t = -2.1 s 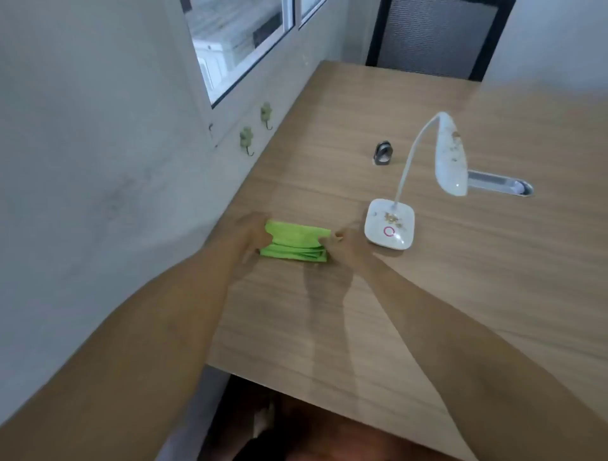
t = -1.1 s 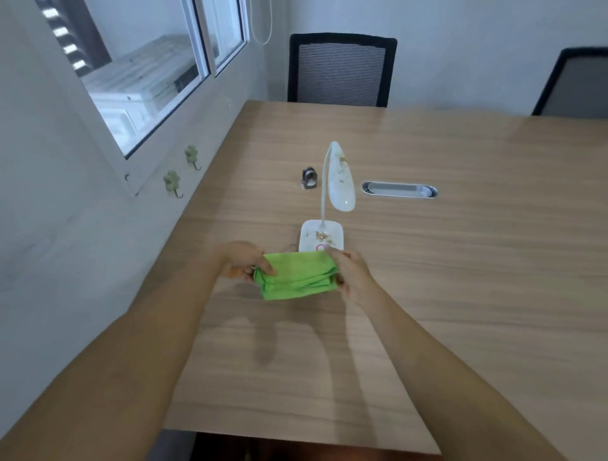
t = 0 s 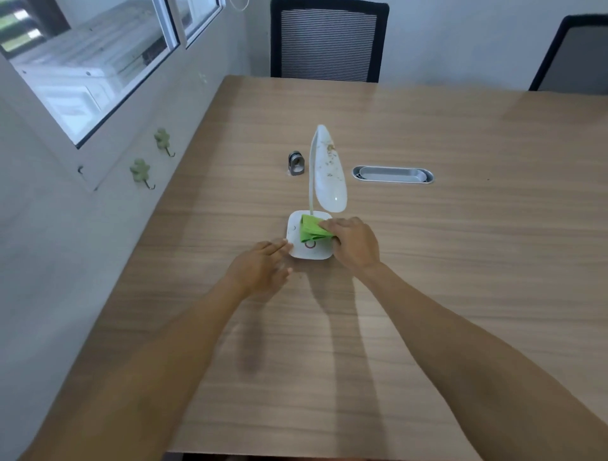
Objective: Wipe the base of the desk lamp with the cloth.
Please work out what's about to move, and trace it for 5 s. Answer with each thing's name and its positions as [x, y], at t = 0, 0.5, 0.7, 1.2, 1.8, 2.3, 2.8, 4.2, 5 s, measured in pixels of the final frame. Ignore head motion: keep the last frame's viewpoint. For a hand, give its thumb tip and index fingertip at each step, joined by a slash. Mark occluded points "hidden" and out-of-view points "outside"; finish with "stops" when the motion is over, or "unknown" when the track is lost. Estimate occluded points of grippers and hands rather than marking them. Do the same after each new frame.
green cloth: [315, 229] [318, 243] [322, 225] [326, 236] [295, 217] [310, 258] [318, 273] [290, 226] [312, 262]
left hand: [285, 272]/[279, 260] [285, 267]/[284, 250] [286, 267]/[287, 245] [288, 265]/[290, 241] [284, 272]/[285, 247] [281, 262]/[282, 248] [285, 258]/[288, 242] [251, 275]/[243, 251] [253, 269]/[245, 247]
right hand: [340, 238]/[321, 223] [343, 247]/[324, 233] [347, 234]/[328, 218] [350, 244]/[334, 228] [317, 229]/[308, 218] [333, 261]/[316, 250] [343, 273]/[321, 268] [308, 241]/[301, 228] [336, 270]/[315, 257]

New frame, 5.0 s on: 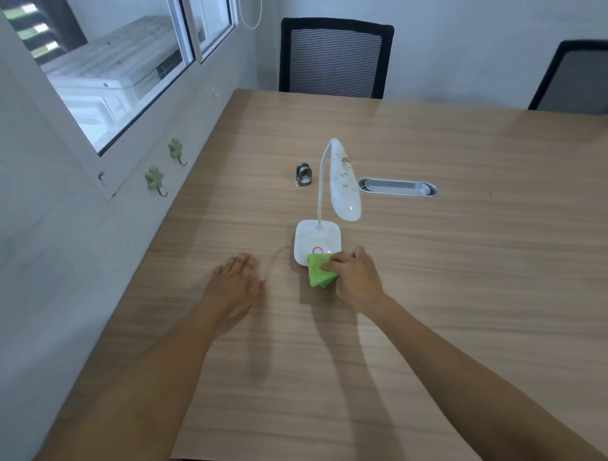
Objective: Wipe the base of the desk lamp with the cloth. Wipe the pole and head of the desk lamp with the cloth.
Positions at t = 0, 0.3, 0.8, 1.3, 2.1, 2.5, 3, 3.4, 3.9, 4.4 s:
green cloth: [320, 270] [343, 227] [324, 209] [350, 233] [352, 149] [348, 217] [345, 150] [331, 228] [336, 187] [368, 182]
left hand: [262, 276]/[254, 255] [311, 263]/[305, 245] [311, 260]/[314, 242] [314, 264]/[313, 245] [336, 141]/[341, 151] [342, 136]/[337, 156] [329, 148]/[339, 152] [342, 137]/[339, 156] [338, 139]/[337, 153] [338, 136]/[338, 151]
right hand: [344, 279]/[323, 266] [366, 232]/[353, 222] [337, 217]/[338, 209] [365, 237]/[351, 238] [386, 160]/[356, 145] [399, 217]/[360, 208] [388, 152]/[351, 144] [377, 216]/[345, 220] [386, 190]/[348, 182] [414, 194]/[393, 175]

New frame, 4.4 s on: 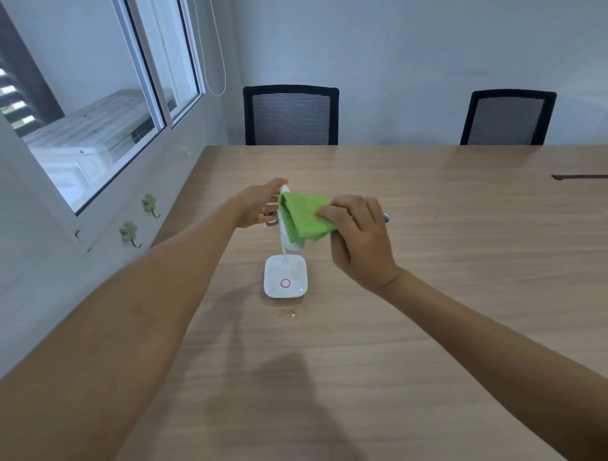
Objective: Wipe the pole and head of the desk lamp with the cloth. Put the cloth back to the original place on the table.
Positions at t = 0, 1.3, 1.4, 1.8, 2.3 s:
green cloth: [305, 216] [333, 279] [328, 292] [313, 308] [287, 303]
left hand: [287, 181]/[289, 193] [280, 177]/[284, 194] [272, 196]/[275, 206] [276, 319]/[284, 279] [261, 300]/[260, 296]
right hand: [342, 222]/[323, 209] [364, 281]/[353, 268] [357, 294]/[346, 280] [322, 302]/[317, 298] [300, 309]/[298, 294]

